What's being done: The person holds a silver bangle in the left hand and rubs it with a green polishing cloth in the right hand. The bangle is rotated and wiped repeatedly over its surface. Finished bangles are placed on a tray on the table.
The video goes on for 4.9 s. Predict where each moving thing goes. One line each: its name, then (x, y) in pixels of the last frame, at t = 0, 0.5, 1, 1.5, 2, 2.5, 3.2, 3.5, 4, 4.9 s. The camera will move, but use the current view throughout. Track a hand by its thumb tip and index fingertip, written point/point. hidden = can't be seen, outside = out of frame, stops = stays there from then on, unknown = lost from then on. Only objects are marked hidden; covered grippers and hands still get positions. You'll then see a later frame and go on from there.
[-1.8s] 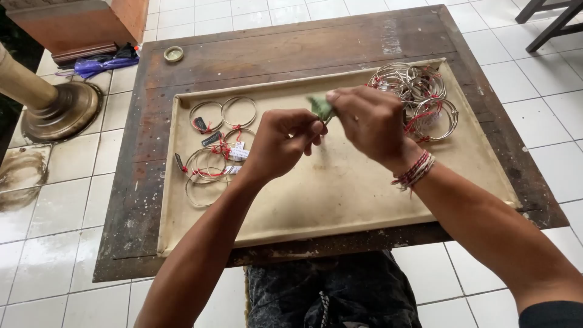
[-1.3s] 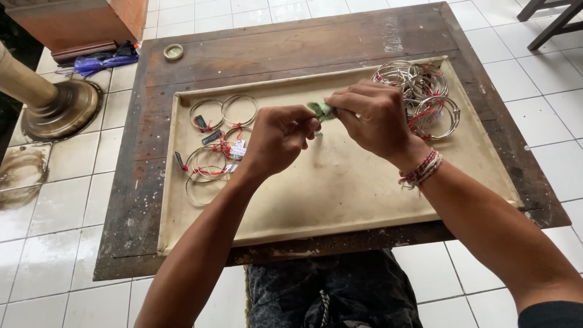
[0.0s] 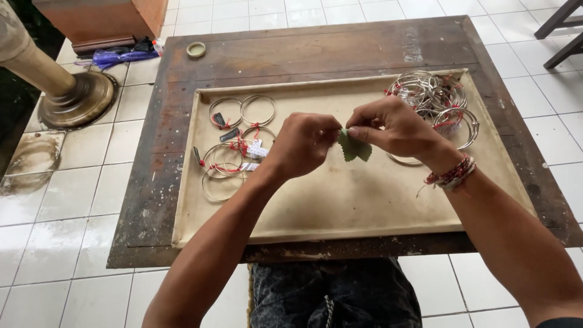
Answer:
silver bangle with tag: (338, 134) (334, 130) (332, 132) (337, 134) (335, 131) (337, 122) (345, 124) (346, 125) (347, 126) (345, 131)
green polishing cloth: (353, 146) (351, 140) (349, 140) (353, 144) (352, 141) (357, 134) (367, 139) (365, 139) (368, 135) (353, 119)
left hand: (334, 135)/(340, 138) (332, 122)/(338, 124) (330, 122)/(336, 123) (335, 132)/(341, 135) (334, 127)/(337, 130) (329, 122)/(332, 127) (339, 126)/(345, 129) (345, 133)/(349, 134) (345, 134)/(351, 133) (341, 123)/(346, 132)
right hand: (344, 136)/(340, 142) (345, 130)/(343, 137) (344, 128)/(342, 137) (345, 135)/(341, 140) (345, 132)/(341, 141) (354, 132)/(347, 135) (359, 129)/(355, 135) (357, 129)/(355, 134) (361, 128)/(361, 137) (348, 117)/(347, 112)

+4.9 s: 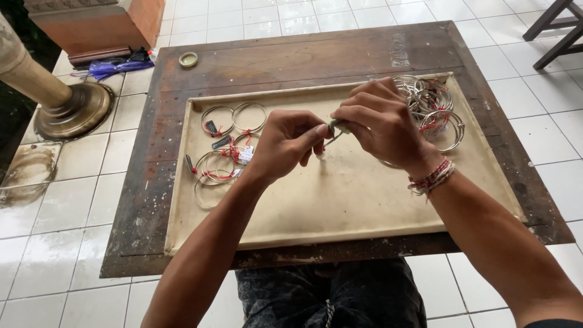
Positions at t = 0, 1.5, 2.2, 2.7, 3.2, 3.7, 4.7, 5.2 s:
silver bangle with tag: (331, 137) (328, 119) (328, 124) (331, 128) (327, 128) (332, 130) (329, 130) (326, 130)
green polishing cloth: (338, 124) (332, 103) (331, 109) (329, 118) (324, 119) (329, 113) (326, 118) (328, 125)
right hand: (333, 123)/(332, 118) (342, 100)/(332, 98) (336, 103)/(326, 103) (335, 108)/(324, 110) (328, 111)/(322, 112) (335, 106)/(329, 105) (330, 111)/(325, 110) (325, 116)/(320, 112)

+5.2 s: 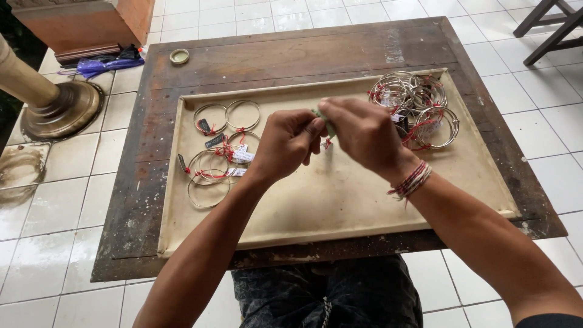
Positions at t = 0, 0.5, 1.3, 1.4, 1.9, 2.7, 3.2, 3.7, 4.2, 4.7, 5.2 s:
silver bangle with tag: (324, 128) (325, 127) (326, 125) (326, 128) (328, 115) (326, 118) (327, 130) (314, 119) (318, 121) (320, 122) (328, 128)
green polishing cloth: (326, 123) (327, 122) (324, 113) (325, 112) (329, 107) (327, 111) (322, 118) (333, 136) (333, 142) (336, 141) (345, 143)
left hand: (321, 121)/(326, 138) (322, 122)/(328, 137) (325, 121)/(330, 135) (325, 121)/(330, 135) (322, 120)/(329, 130) (320, 125)/(330, 131) (322, 127)/(328, 140) (297, 104)/(309, 106) (305, 110)/(315, 114) (311, 114)/(322, 115) (325, 127)/(331, 134)
right hand: (322, 113)/(317, 110) (326, 110)/(315, 108) (326, 106)/(323, 106) (319, 114)/(320, 116) (336, 96)/(334, 97) (334, 100)/(327, 100) (324, 114)/(318, 117) (341, 115)/(326, 118) (334, 130)/(329, 126) (332, 125)/(329, 125) (334, 133)/(328, 132)

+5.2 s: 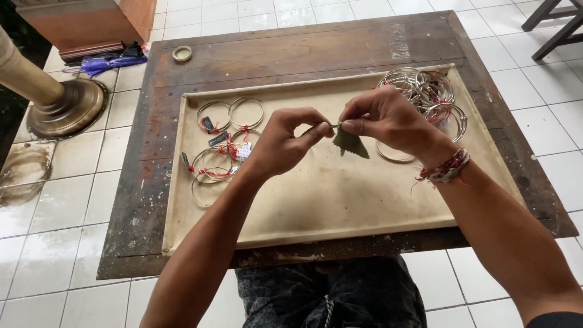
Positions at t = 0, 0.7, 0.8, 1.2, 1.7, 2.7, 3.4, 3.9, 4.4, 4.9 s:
silver bangle with tag: (332, 127) (342, 129) (347, 124) (351, 119) (352, 132) (344, 126) (341, 127) stops
green polishing cloth: (349, 142) (360, 152) (368, 142) (374, 140) (372, 149) (362, 133) (352, 129) stops
left hand: (328, 126)/(334, 133) (339, 131)/(332, 151) (347, 123)/(338, 146) (344, 118)/(349, 140) (349, 130)/(353, 152) (340, 126)/(352, 145) (343, 126)/(340, 148) (335, 125)/(338, 142) (332, 122)/(333, 142) (340, 126)/(337, 144)
right hand: (337, 132)/(332, 131) (349, 136)/(355, 159) (354, 123)/(358, 149) (368, 119)/(364, 141) (362, 129)/(364, 153) (355, 117)/(351, 145) (345, 112)/(354, 141) (350, 120)/(342, 134) (354, 117)/(352, 133) (350, 123)/(347, 136)

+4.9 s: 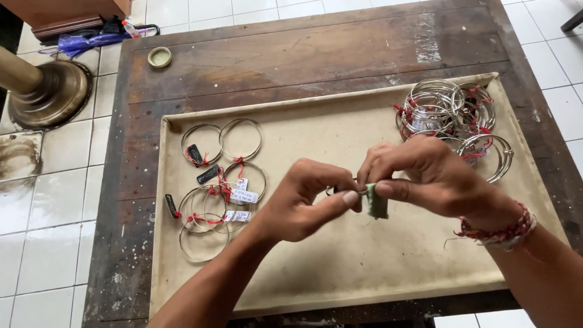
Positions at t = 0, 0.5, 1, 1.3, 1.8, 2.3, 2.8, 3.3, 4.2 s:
silver bangle with tag: (357, 190) (361, 176) (358, 183) (357, 180) (361, 185) (362, 180) stops
green polishing cloth: (376, 202) (386, 189) (373, 203) (376, 199) (379, 199) (385, 194) (380, 196) (390, 193) (387, 192)
left hand: (359, 195)/(354, 210) (351, 184)/(358, 195) (358, 189)/(351, 207) (358, 187)/(349, 204) (364, 192)/(362, 203) (360, 189)/(360, 206) (357, 188)/(358, 205) (347, 186)/(351, 200) (348, 185)/(355, 187)
right hand: (373, 195)/(368, 205) (386, 182)/(377, 192) (371, 195)/(365, 206) (374, 190)/(369, 203) (376, 190)/(370, 204) (382, 186)/(379, 197) (377, 188)/(374, 200) (391, 188)/(379, 192) (389, 186)/(378, 191)

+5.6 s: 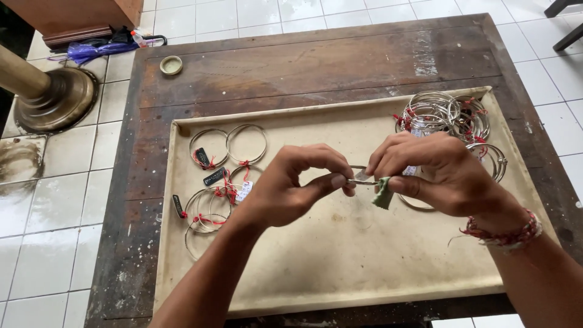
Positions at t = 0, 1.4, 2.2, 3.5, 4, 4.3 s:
silver bangle with tag: (359, 175) (361, 172) (355, 177) (352, 173) (351, 169) (352, 164)
green polishing cloth: (383, 192) (377, 189) (367, 192) (363, 187) (363, 183) (361, 178)
left hand: (349, 179)/(354, 182) (355, 175)/(358, 181) (353, 177)/(356, 186) (352, 176)/(356, 182) (351, 174)/(354, 180) (344, 165)/(347, 174)
right hand: (385, 188)/(380, 188) (378, 183)/(376, 184) (367, 184)/(366, 191) (362, 183)/(361, 185) (362, 181)/(360, 179) (360, 172)/(362, 170)

